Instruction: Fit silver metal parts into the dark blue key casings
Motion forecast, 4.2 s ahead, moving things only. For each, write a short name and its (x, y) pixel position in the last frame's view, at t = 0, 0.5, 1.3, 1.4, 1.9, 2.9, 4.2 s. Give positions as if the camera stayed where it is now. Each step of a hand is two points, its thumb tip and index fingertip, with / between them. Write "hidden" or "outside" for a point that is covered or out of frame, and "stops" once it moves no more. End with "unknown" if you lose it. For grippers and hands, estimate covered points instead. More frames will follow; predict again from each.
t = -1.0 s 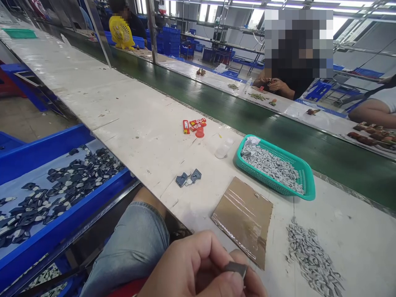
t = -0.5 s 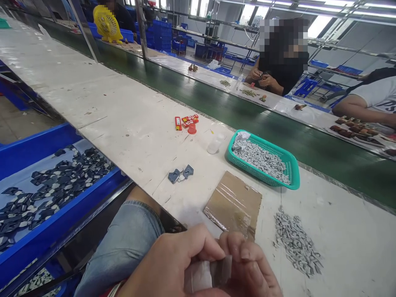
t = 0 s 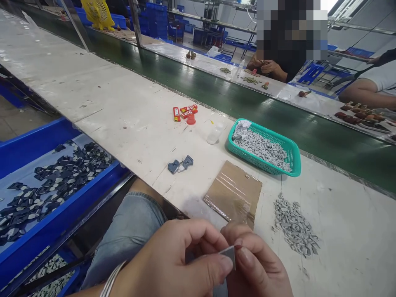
dark blue key casing: (227, 258) (231, 269) (222, 258) (220, 254) (220, 251) (222, 254) (224, 254)
left hand: (237, 259)/(230, 262) (252, 270)/(231, 271) (228, 258)/(224, 267) (224, 257)/(223, 271) (217, 254)/(222, 269) (223, 261)/(226, 273) (222, 262)/(225, 272)
right hand: (241, 249)/(238, 252) (239, 259)/(239, 258) (230, 259)/(230, 262) (228, 258)/(229, 259) (225, 258)/(227, 255) (230, 259)/(232, 262) (227, 259)/(231, 261)

